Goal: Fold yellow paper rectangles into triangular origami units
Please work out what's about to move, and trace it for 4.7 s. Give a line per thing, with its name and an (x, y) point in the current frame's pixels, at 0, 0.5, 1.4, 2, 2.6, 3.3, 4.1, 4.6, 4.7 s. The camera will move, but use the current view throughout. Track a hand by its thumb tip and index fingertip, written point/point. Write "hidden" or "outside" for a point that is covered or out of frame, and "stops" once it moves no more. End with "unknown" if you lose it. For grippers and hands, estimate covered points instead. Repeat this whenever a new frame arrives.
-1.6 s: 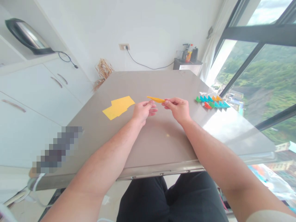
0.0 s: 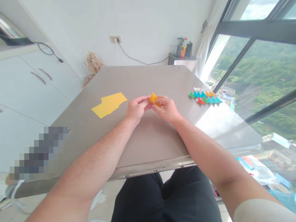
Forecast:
left hand: (151, 100)/(152, 98) (151, 98)/(150, 100) (152, 100)/(150, 93) (154, 101)/(154, 96) (155, 102)/(155, 97) (156, 102)/(151, 100) (153, 102)/(151, 103) (154, 105)/(150, 108) (154, 105)/(150, 109)
right hand: (154, 105)/(149, 105) (151, 107)/(149, 106) (153, 102)/(154, 101) (155, 100)/(154, 104) (155, 101)/(154, 105) (153, 101)/(154, 102) (153, 102)/(155, 105) (154, 104)/(160, 109) (154, 104)/(160, 109)

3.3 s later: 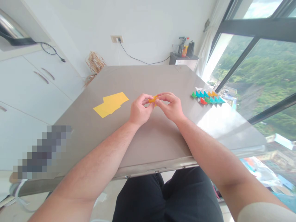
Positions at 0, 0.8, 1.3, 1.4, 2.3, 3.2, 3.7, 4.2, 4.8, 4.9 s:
folded yellow origami paper: (154, 100) (154, 101) (156, 104) (156, 104) (153, 101) (154, 102) (154, 102) (153, 105) stops
left hand: (158, 102)/(153, 100) (155, 102)/(153, 102) (156, 105)/(152, 108) (156, 105)/(152, 108) (152, 98)/(151, 97) (152, 99)/(151, 101) (154, 98)/(153, 98) (154, 99)/(152, 102) stops
right hand: (155, 100)/(156, 102) (155, 102)/(157, 105) (156, 104)/(162, 109) (156, 104)/(162, 109) (156, 103)/(156, 105) (156, 104)/(156, 101) (155, 103)/(153, 99) (155, 104)/(152, 100) stops

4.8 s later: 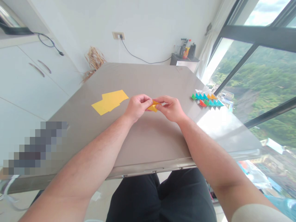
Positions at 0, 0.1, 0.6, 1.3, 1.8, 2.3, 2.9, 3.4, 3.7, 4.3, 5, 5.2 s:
right hand: (156, 106)/(152, 102) (156, 106)/(152, 102) (158, 103)/(154, 103) (158, 102)/(157, 103) stops

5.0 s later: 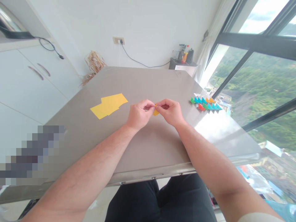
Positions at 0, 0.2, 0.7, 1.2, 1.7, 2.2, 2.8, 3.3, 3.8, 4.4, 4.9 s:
left hand: (155, 107)/(155, 108) (156, 107)/(155, 107) (153, 106)/(153, 106) (153, 106)/(152, 106) (153, 107)/(152, 106) (154, 107)/(154, 106) (154, 107)/(153, 106) (154, 107)/(153, 107) (154, 108)/(154, 107) (149, 107)/(149, 108) (151, 105)/(150, 106)

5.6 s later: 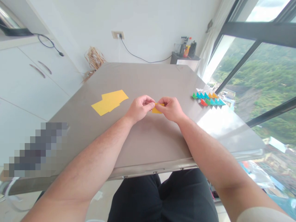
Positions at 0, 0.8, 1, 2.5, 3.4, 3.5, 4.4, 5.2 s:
folded yellow origami paper: (157, 109) (153, 105) stops
left hand: (155, 104)/(154, 104) (149, 100)/(149, 103) (149, 100)/(149, 102) (146, 99)/(147, 101) (147, 102)/(148, 103) (146, 101)/(148, 102) (149, 100)/(149, 102) (149, 100)/(148, 102)
right hand: (156, 106)/(159, 109) (155, 102)/(157, 104) (155, 102)/(158, 103) (160, 100)/(154, 101) (160, 104)/(158, 106) (160, 104)/(159, 104) (155, 100)/(159, 101) (156, 103)/(159, 106)

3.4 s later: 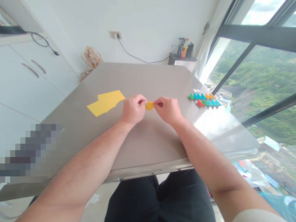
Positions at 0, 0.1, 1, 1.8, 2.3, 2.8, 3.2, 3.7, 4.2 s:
folded yellow origami paper: (150, 105) (149, 105) (151, 104) (151, 104) (155, 104) (156, 112) (152, 99) (152, 96) (149, 94)
left hand: (144, 102)/(146, 104) (143, 102)/(145, 103) (146, 101)/(146, 103) (146, 100)/(146, 102) (151, 102)/(150, 104) (154, 113)/(153, 114) (152, 105)/(148, 108) (153, 101)/(150, 105) (151, 100)/(148, 104)
right hand: (158, 105)/(155, 107) (157, 105)/(157, 105) (152, 101)/(156, 102) (153, 104)/(156, 106) (157, 104)/(159, 106) (158, 110)/(160, 112) (152, 105)/(153, 104) (153, 100)/(155, 104) (152, 100)/(154, 101)

